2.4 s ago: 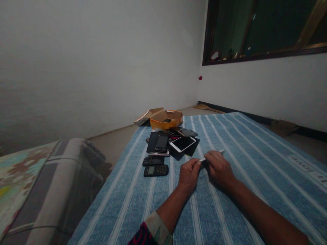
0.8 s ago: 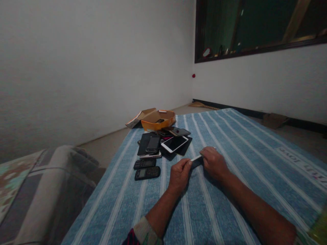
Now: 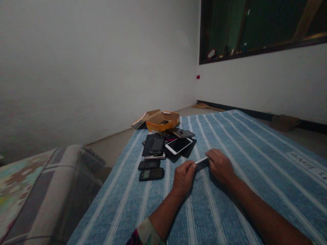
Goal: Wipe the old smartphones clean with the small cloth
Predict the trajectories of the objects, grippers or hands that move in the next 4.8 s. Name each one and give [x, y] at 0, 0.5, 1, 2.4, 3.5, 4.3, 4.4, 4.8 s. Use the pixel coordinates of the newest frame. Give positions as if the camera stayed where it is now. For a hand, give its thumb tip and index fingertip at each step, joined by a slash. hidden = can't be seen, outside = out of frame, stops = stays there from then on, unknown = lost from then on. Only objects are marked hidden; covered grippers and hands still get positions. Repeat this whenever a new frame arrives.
small whitish cloth: hidden [197, 160] [195, 163] hidden hidden [198, 161] [197, 163] [211, 153]
right hand: [211, 158]/[203, 158] [201, 162]/[195, 161] [196, 166]/[192, 166] [204, 161]/[197, 161] [205, 161]/[198, 161] [201, 161]/[195, 163] [198, 162]/[194, 165] [215, 155]/[207, 155]

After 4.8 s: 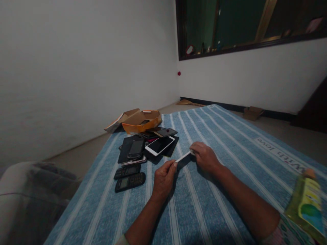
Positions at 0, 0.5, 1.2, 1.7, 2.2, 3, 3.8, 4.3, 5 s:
small whitish cloth: [193, 151] [208, 143] [203, 151] [203, 151] [201, 151] [207, 147] [200, 146] [195, 147] [196, 146]
right hand: [196, 152]/[189, 153] [210, 138]/[207, 137] [199, 149]/[197, 146] [200, 147]/[197, 145] [198, 149]/[196, 143] [205, 141]/[205, 138] [200, 144]/[196, 145] [195, 147]/[191, 149] [198, 147]/[192, 149]

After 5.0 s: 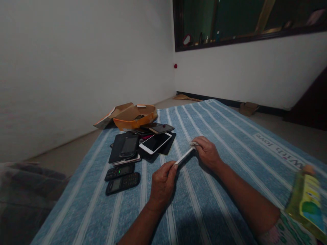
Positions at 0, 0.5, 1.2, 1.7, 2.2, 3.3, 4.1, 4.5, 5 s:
small whitish cloth: [194, 144] [182, 152] [178, 159] [176, 159] [177, 160] hidden hidden hidden hidden
left hand: [176, 165]/[179, 165] [177, 166]/[180, 165] [175, 165]/[179, 166] [175, 165]/[180, 163] [176, 166]/[180, 164] [174, 165]/[178, 161] [172, 167]/[173, 172] [171, 165]/[171, 174] [173, 168]/[172, 179]
right hand: [196, 145]/[190, 146] [185, 157]/[179, 160] [181, 167]/[173, 162] [179, 165]/[169, 164] [181, 166]/[170, 163] [179, 167]/[167, 160] [178, 168]/[167, 165] stops

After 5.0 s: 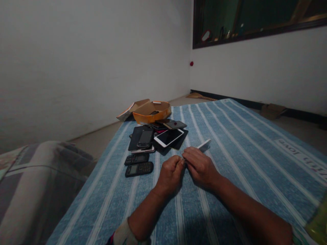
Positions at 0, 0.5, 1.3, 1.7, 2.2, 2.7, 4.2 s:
white smartphone: [199, 148] [198, 149] [198, 148] [193, 152] [197, 152] [196, 152] [202, 121]
small whitish cloth: hidden hidden hidden [200, 145] [213, 140] [214, 145] [216, 152]
left hand: [184, 160]/[182, 170] [181, 162]/[180, 169] [185, 161]/[186, 165] [184, 162]/[185, 166] [185, 163]/[186, 167] [186, 163]/[186, 167] [202, 122]/[201, 123]
right hand: [188, 161]/[179, 158] [188, 162]/[179, 159] [191, 157]/[182, 156] [204, 146]/[195, 144] [217, 140]/[208, 134] [214, 141]/[211, 134] [211, 139]/[209, 142]

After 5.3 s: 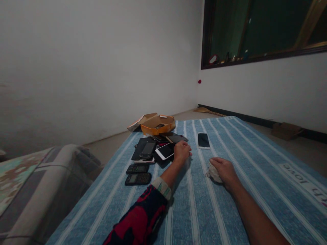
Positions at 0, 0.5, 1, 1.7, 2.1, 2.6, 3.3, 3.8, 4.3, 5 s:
small whitish cloth: [214, 174] [213, 173] [212, 173] [214, 170] [215, 171] [219, 167] [209, 163] [192, 169] [196, 168] [186, 171]
gold smartphone with black screen: [177, 138] [176, 138] [178, 138] [190, 166] [190, 169] [190, 169] [188, 169] [187, 172] [191, 171] [194, 171]
left hand: [189, 146]/[190, 145] [170, 139]/[169, 142] [173, 131]/[171, 133] [181, 171]/[180, 164] [181, 179]/[182, 170] [181, 175]/[181, 171] [181, 173]/[180, 172] [183, 176]/[181, 177] [184, 179]/[183, 178] [187, 188]/[181, 168]
right hand: [209, 160]/[208, 161] [209, 160]/[208, 161] [209, 159]/[207, 161] [211, 158]/[209, 160] [211, 158]/[211, 159] [218, 154]/[218, 159] [211, 157]/[212, 154] [192, 175]/[187, 167] [200, 177]/[191, 168] [191, 186]/[181, 176]

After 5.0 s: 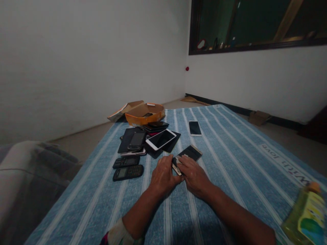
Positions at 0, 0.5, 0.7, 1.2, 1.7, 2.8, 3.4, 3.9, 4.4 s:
small whitish cloth: [179, 160] [186, 156] [176, 162] [184, 158] [185, 156] [185, 155] [191, 157] [188, 161] [173, 162]
right hand: [185, 174]/[174, 165] [189, 163]/[181, 157] [179, 169]/[171, 166] [187, 163]/[178, 158] [187, 162]/[180, 157] [188, 160]/[182, 156] [194, 167]/[187, 158] [193, 172]/[183, 163] [178, 171]/[168, 164]

